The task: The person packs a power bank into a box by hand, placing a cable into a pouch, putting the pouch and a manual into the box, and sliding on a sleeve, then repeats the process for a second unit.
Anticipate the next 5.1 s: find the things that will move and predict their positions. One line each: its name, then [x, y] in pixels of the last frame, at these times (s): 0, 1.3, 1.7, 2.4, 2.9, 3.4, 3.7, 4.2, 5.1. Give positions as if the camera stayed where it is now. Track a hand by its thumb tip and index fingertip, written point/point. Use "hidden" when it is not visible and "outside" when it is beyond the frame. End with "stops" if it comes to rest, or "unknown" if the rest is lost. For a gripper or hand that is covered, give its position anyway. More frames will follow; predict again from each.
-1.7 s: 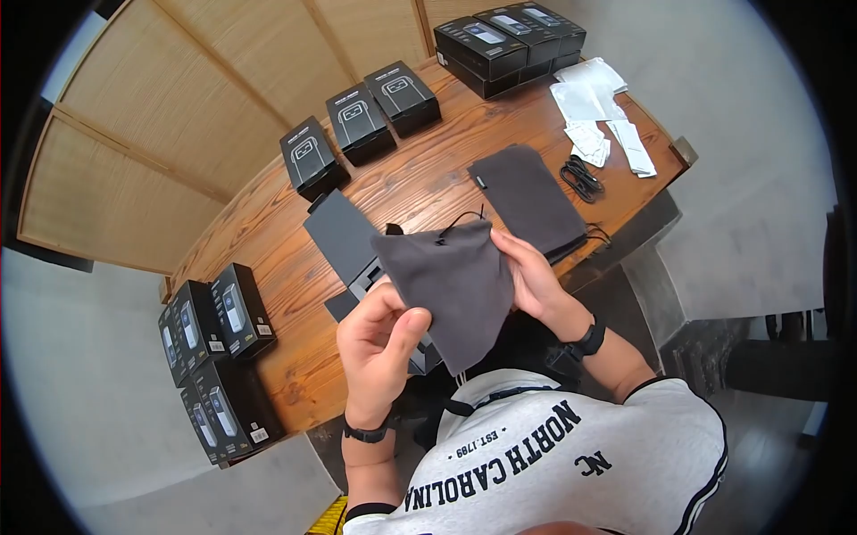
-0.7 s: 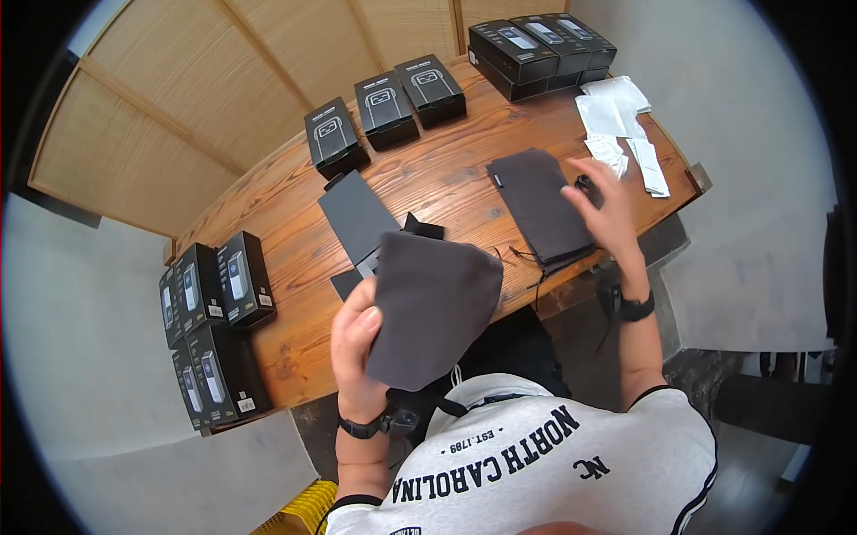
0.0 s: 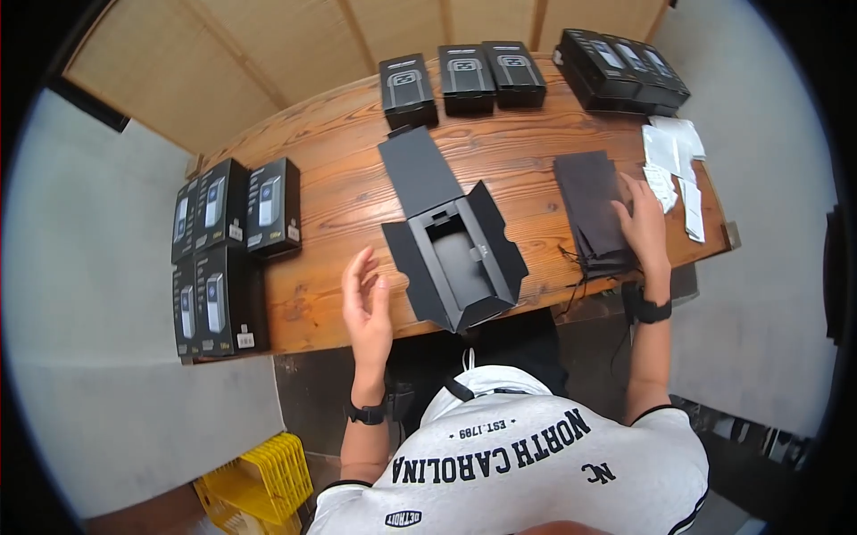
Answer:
black flip-lid box with robot drawing: [455, 257] [400, 242] [345, 151] [363, 98] stops
printed power bank box sleeve: [273, 205] [273, 205] [273, 205] [273, 205] [275, 191] [278, 193] [317, 199] [436, 265] [424, 280]
left hand: [384, 278]/[371, 249] [430, 305]/[428, 268] [364, 189]/[360, 156] [358, 134]/[347, 96] [295, 191]/[265, 178] [299, 197]/[276, 176] [346, 209]/[334, 177] [386, 287]/[364, 275] [377, 296]/[387, 287]
right hand: [614, 201]/[618, 178] [482, 270]/[463, 260] [480, 290]/[471, 286] [482, 298]/[472, 295] [481, 299]/[469, 295] [480, 299]/[470, 296] [480, 296]/[472, 292] [491, 268]/[496, 228] [512, 301]/[487, 223]

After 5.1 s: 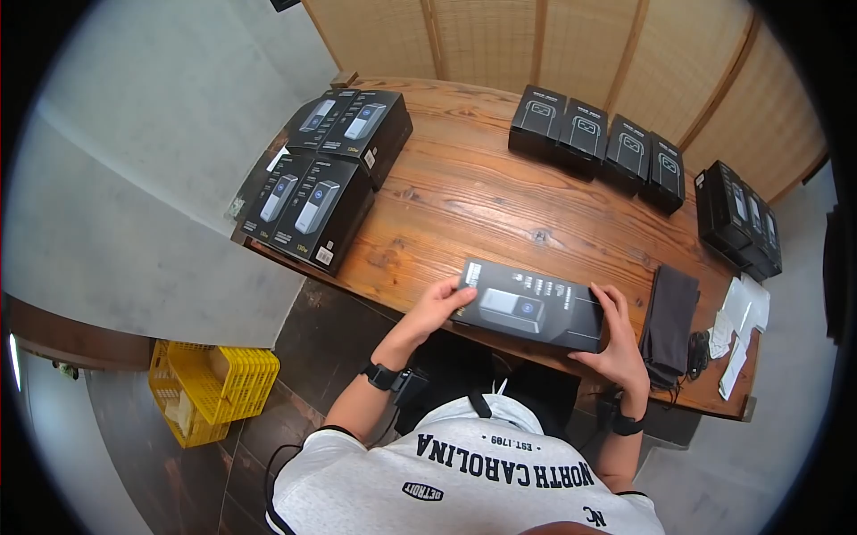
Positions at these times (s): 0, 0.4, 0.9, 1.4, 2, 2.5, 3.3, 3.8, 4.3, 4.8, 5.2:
printed power bank box sleeve: [516, 301] [398, 246] [381, 239] stops
black flip-lid box with robot drawing: [584, 318] [589, 292] [583, 291] [569, 310] [556, 309] [549, 312] [541, 315] [542, 315] [541, 312] [545, 308] [549, 313]
white paper manual: hidden hidden hidden hidden hidden [562, 308] [562, 308] [560, 314] [574, 327] [588, 343] [598, 342]
left hand: [472, 290]/[481, 287] [364, 272]/[371, 259] [358, 296]/[352, 291] [517, 319]/[513, 271] [515, 250]/[520, 240] [543, 313]/[511, 243] [498, 307]/[504, 267] [519, 340]/[527, 317] [525, 341]/[528, 316] [532, 319]/[548, 297] [550, 319]/[554, 310]
right hand: [575, 359]/[596, 285] [596, 351]/[632, 289] [591, 341]/[620, 293] [574, 358]/[604, 308] [584, 334]/[612, 297] [587, 328]/[592, 307] [569, 333]/[573, 322] [553, 302]/[573, 272] [558, 323]/[563, 305] [556, 341]/[557, 326] [563, 337]/[571, 324]

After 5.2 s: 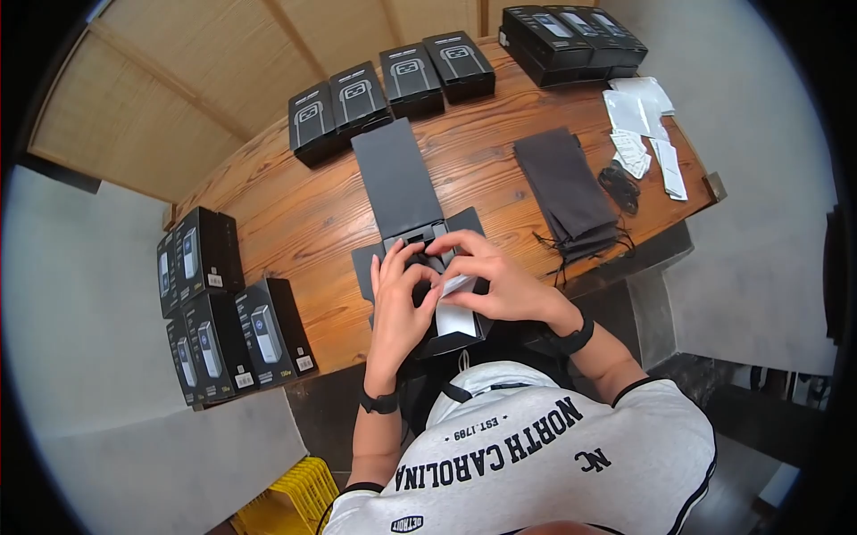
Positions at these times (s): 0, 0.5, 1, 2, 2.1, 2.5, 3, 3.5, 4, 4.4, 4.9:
black flip-lid box with robot drawing: [428, 285] [429, 285] [430, 283] [439, 280] [437, 279] [436, 279] [427, 248] [420, 245] [415, 222] stops
white paper manual: [455, 302] [593, 185] [649, 158] [670, 173] stops
gray drawstring pouch: [422, 274] [422, 274] [422, 274] [422, 274] [422, 274] [427, 284] [402, 264] [412, 261] [421, 279] [426, 292] [432, 290]
left hand: [434, 289]/[430, 279] [426, 312]/[427, 297] [449, 347]/[441, 315] [449, 327]/[440, 304] [448, 324]/[438, 301] [441, 312]/[404, 268] [437, 280]/[390, 236] [450, 273]/[403, 224] [421, 293]/[399, 261] [390, 330]/[383, 318] [417, 317]/[368, 268]
right hand: [449, 301]/[446, 285] [602, 167]/[600, 156] [655, 135]/[650, 131] [445, 248]/[446, 238] [433, 264]/[439, 249] [440, 274]/[440, 264] [441, 223]/[439, 225] [500, 235]/[495, 235] [443, 285]/[416, 263] [459, 306]/[440, 307] [444, 316]/[447, 295]

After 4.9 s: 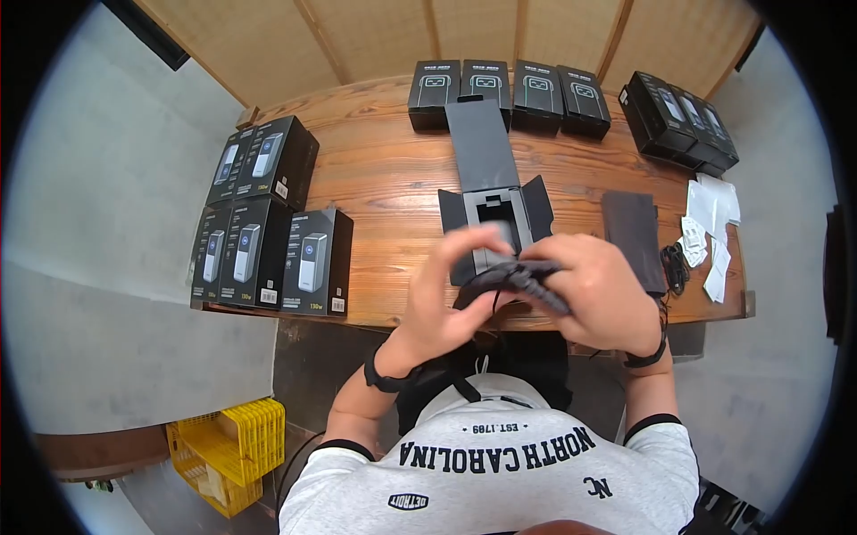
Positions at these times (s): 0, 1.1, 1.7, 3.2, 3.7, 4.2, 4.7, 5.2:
black flip-lid box with robot drawing: [495, 218] [495, 218] [495, 218] [501, 245] [503, 243] [485, 243] [419, 217] [368, 139]
gray drawstring pouch: [512, 281] [540, 283] [480, 240] [631, 247] stops
left hand: [503, 296]/[492, 232] [571, 280]/[583, 266] [477, 234]/[491, 203] [499, 276]/[472, 223] [487, 300]/[467, 251] [481, 286]/[452, 242] [406, 241]/[386, 215] [355, 150]/[340, 146]
right hand: [530, 304]/[537, 287] [615, 266]/[579, 254] [679, 271]/[679, 263] [527, 219]/[533, 184] [540, 234]/[525, 214] [512, 277]/[517, 238] [502, 260]/[493, 238] [505, 261]/[496, 256]

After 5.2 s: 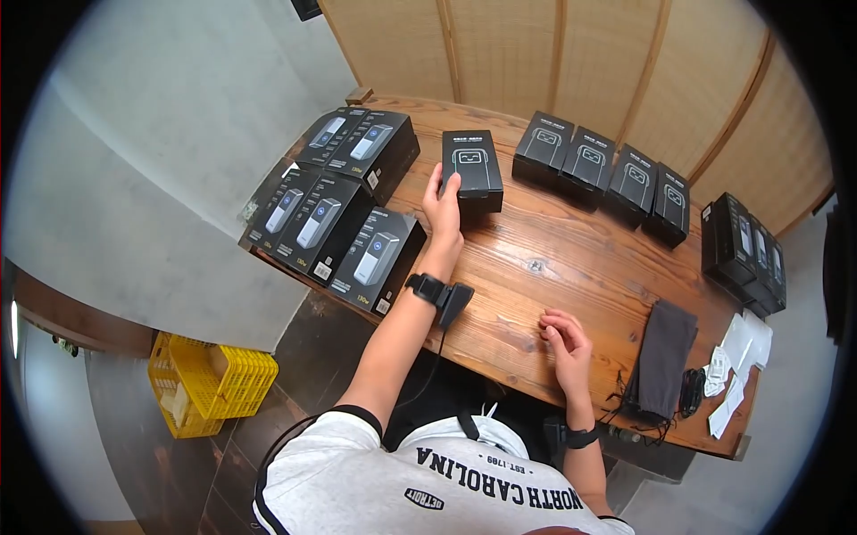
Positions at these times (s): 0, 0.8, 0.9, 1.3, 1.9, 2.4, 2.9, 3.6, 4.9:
black flip-lid box with robot drawing: [471, 169] [500, 135] stops
printed power bank box sleeve: [372, 142] [372, 142] [372, 142] [378, 141] [418, 133] [541, 312] [537, 317] [528, 319] [362, 247]
black flip-lid box with robot drawing: hidden hidden hidden hidden hidden hidden hidden [590, 340] [574, 325]
left hand: [455, 173]/[441, 162] [475, 132]/[458, 125] [469, 128]/[448, 111] [400, 136]/[362, 115] [432, 155]/[414, 104] [531, 348]/[581, 303] [499, 312]/[486, 289] [483, 298]/[481, 302] [334, 290]/[336, 271]
right hand: [548, 329]/[542, 322] [550, 325]/[543, 319] [548, 326]/[542, 320] [546, 328]/[539, 321] [546, 327]/[541, 319] [602, 331]/[601, 309] [578, 351]/[598, 322] [568, 370]/[606, 312] [583, 376]/[614, 314]

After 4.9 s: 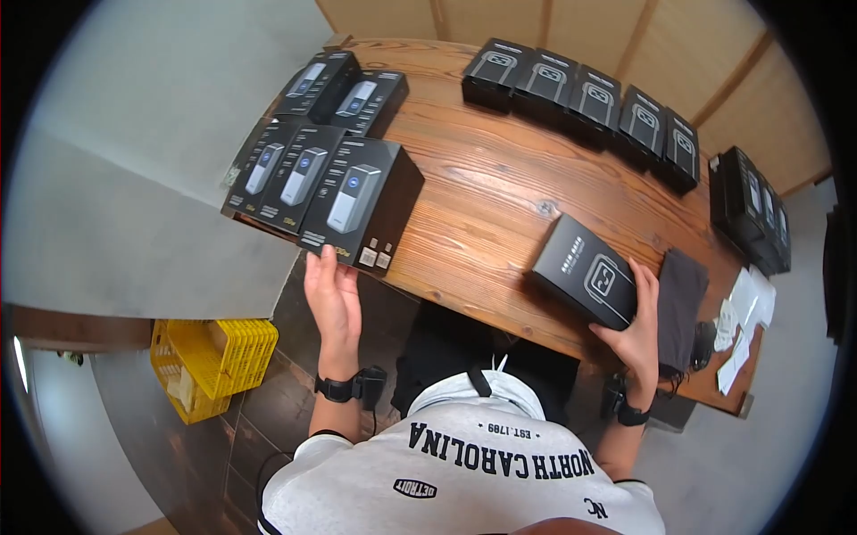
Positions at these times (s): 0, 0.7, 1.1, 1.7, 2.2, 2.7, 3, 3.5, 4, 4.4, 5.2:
black flip-lid box with robot drawing: [589, 273] [586, 277] [576, 292] [577, 287] [574, 285] [577, 284] [575, 284] [587, 283] [574, 278] [568, 274] [556, 275]
white paper manual: hidden hidden hidden [579, 280] [579, 280] [587, 273] [591, 286] [733, 317] [739, 325] [732, 366] [743, 362]
left hand: [327, 249]/[327, 227] [507, 318]/[519, 310] [538, 268]/[547, 233] [565, 292]/[555, 220] [528, 280]/[559, 274] [555, 286]/[565, 269] [572, 283]/[570, 267] [580, 326]/[597, 306] [560, 318]/[582, 305] [552, 306]/[575, 296] [554, 307]/[563, 280]
right hand: [600, 327]/[632, 262] [593, 331]/[627, 278] [625, 318]/[643, 275] [617, 304]/[631, 274] [608, 296]/[611, 284] [580, 286]/[606, 274] [576, 294]/[597, 279] [728, 321]/[720, 323] [742, 330]/[741, 327] [735, 368]/[734, 376] [582, 302]/[587, 293]

